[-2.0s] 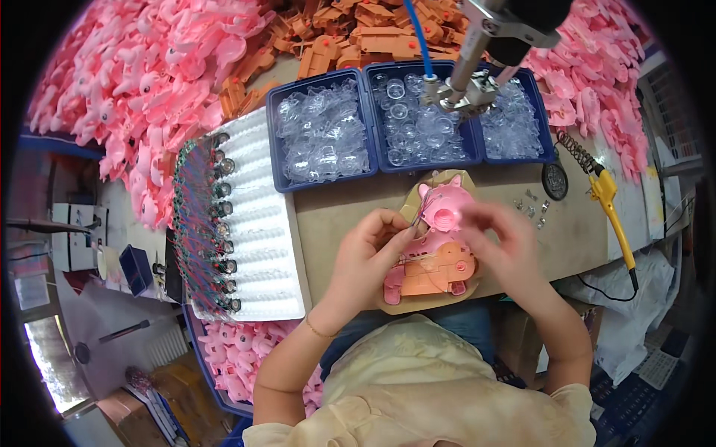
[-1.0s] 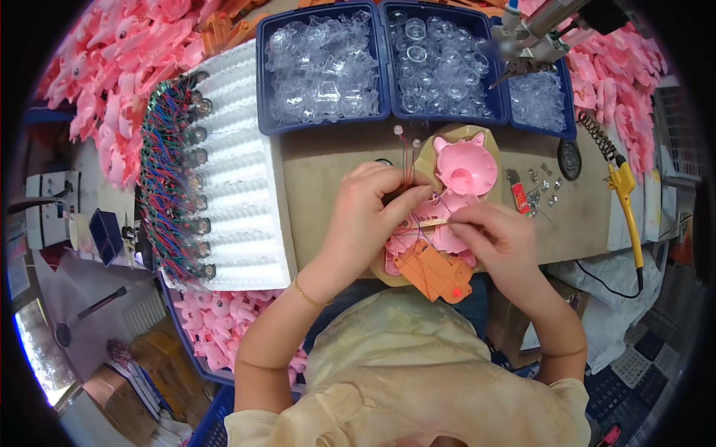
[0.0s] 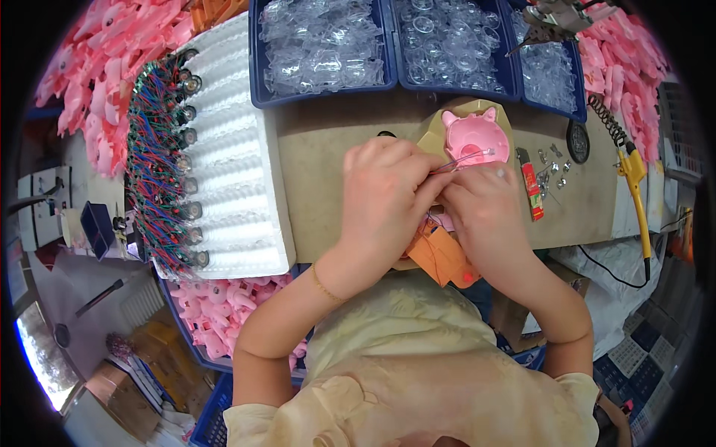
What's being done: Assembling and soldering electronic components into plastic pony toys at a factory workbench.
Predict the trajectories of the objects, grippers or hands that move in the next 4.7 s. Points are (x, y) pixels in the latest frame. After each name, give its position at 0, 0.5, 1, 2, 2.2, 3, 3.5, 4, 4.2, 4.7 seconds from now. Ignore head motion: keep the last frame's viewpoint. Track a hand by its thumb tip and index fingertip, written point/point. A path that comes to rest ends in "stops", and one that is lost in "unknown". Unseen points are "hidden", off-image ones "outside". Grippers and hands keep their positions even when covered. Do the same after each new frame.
orange plastic gearbox: (441, 256) (442, 253) (455, 215) (444, 206) (446, 205) (455, 206) stops
small round speaker with wires: (386, 135) (386, 135) (386, 135) (386, 135) (386, 135) (386, 135) (408, 132) (497, 153) (485, 144) hidden
left hand: (440, 176)/(432, 167) (419, 161)/(415, 150) (389, 129)/(399, 115) (395, 239)/(392, 188) (415, 239)/(409, 186) (420, 171)/(400, 160) (419, 187)/(417, 174) (412, 175)/(407, 170) (412, 173)/(407, 177) (418, 183)/(415, 175)
right hand: (446, 199)/(444, 189) (443, 282)/(472, 236) (478, 238)/(472, 193) (484, 239)/(494, 183) (477, 234)/(490, 191) (440, 140)/(429, 136) (435, 163)/(422, 139) (483, 169)/(476, 156) (478, 153)/(484, 124) (467, 173)/(462, 151)

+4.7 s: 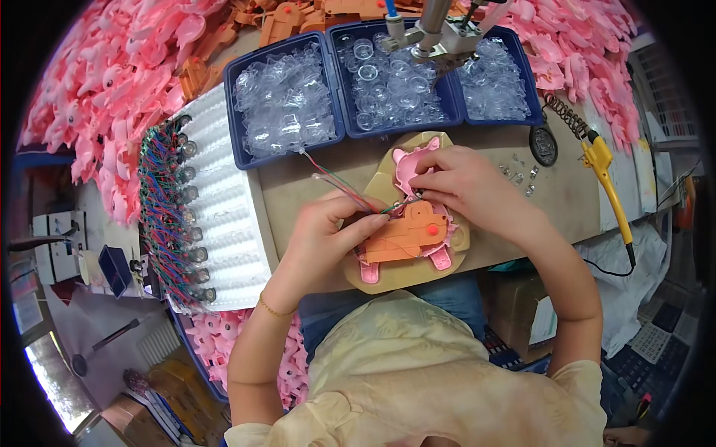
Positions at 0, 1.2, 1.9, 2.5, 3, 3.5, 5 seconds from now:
left hand: (378, 217)/(379, 210) (382, 210)/(380, 205) (404, 265)/(406, 242) (393, 261)/(407, 240) (400, 275)/(419, 252) (399, 271)/(420, 251) (406, 288)/(413, 260)
right hand: (427, 201)/(419, 181) (424, 256)/(419, 245) (426, 337)/(410, 341) (468, 265)/(469, 256) (462, 223)/(462, 213) (454, 231)/(453, 220) (462, 228)/(461, 214)

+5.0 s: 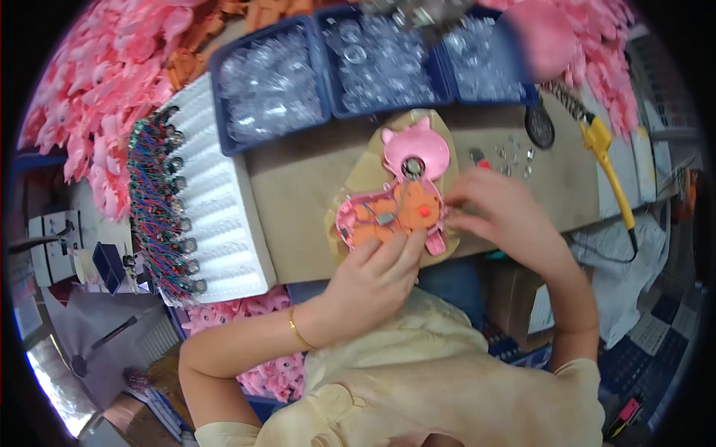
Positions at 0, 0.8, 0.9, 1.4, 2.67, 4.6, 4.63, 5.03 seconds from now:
pink pony half shell with painted eye: hidden hidden hidden (101, 160) (253, 242) (367, 218) stops
left hand: (401, 280)/(408, 251) (163, 83)/(160, 83) (163, 83)/(163, 85) (87, 177)/(89, 153) (290, 277)/(283, 235) (376, 255)/(364, 237) (377, 254)/(364, 235) (378, 258)/(363, 230)
right hand: (458, 218)/(457, 203) (442, 81)/(440, 68) (458, 82)/(455, 72) (494, 198)/(488, 174) (449, 260)/(432, 233) (393, 250)/(397, 241) stops

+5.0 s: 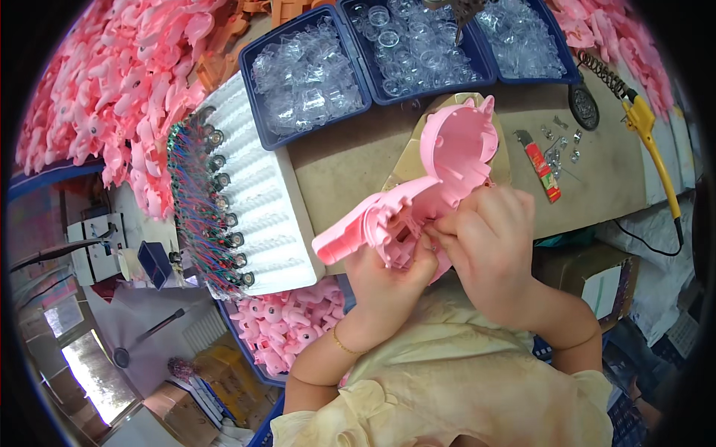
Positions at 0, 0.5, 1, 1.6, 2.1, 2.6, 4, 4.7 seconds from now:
pink pony half shell with painted eye: (416, 203) (417, 176) (476, 183) (441, 199) (451, 195) (443, 197) (469, 174) (474, 172)
left hand: (426, 242)/(409, 213) (442, 231)/(455, 200) (436, 254)/(447, 221) (445, 265)/(460, 233) (406, 247)/(401, 220) (420, 233)/(402, 202) (463, 234)/(466, 182) (462, 229)/(470, 175)
right hand: (442, 233)/(448, 226) (465, 233)/(440, 171) (466, 195)/(466, 188) (461, 232)/(422, 177) (484, 227)/(435, 175) (478, 228)/(431, 177) (440, 114)/(446, 107) (533, 49)/(528, 71)

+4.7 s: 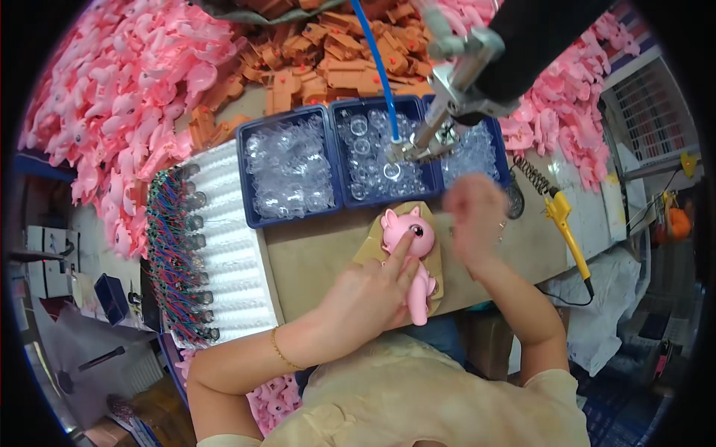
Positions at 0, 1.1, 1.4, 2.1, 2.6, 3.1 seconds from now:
black pneumatic screwdriver: (515, 50) (530, 136) (520, 134) (562, 222) (586, 321) (624, 256)
left hand: (403, 302)/(411, 262) (424, 286)/(414, 241) (417, 283)/(412, 240) (404, 278)/(411, 235) (401, 275)/(412, 230) (403, 265)/(413, 230)
right hand: (475, 173)/(467, 189) (576, 81)/(527, 102) (551, 79)/(514, 95) (628, 200)/(566, 192) (660, 375)/(651, 259) unknown

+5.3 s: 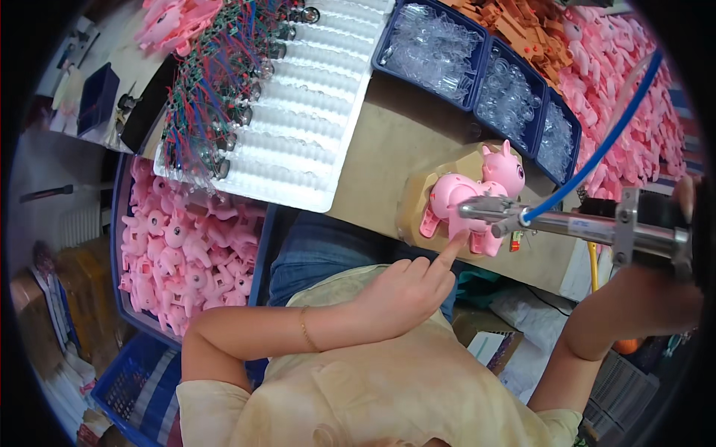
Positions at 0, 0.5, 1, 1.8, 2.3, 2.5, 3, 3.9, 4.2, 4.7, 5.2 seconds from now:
pink pony half shell with speaker socket: (432, 218) (432, 218) hidden hidden hidden hidden (460, 185) hidden hidden hidden hidden
pink pony half shell with painted eye: (479, 197) (479, 197) (471, 203) (449, 209) (455, 196) (451, 187) (450, 195) (381, 192) (353, 183) (327, 158) (347, 172)
black pneumatic screwdriver: hidden (621, 214) (592, 111) stops
small clear plastic fitting: hidden hidden hidden hidden hidden hidden hidden (360, 171) (354, 160) (344, 143) (335, 128)
left hand: (426, 286)/(420, 287) (423, 288)/(416, 290) (460, 235)/(467, 188) (445, 231)/(469, 180) (443, 237)/(462, 204) (436, 230)/(460, 196) (468, 215)/(477, 171) (429, 238)/(416, 188) (353, 198)/(374, 173) (344, 195)/(362, 145) (371, 202)/(370, 167)

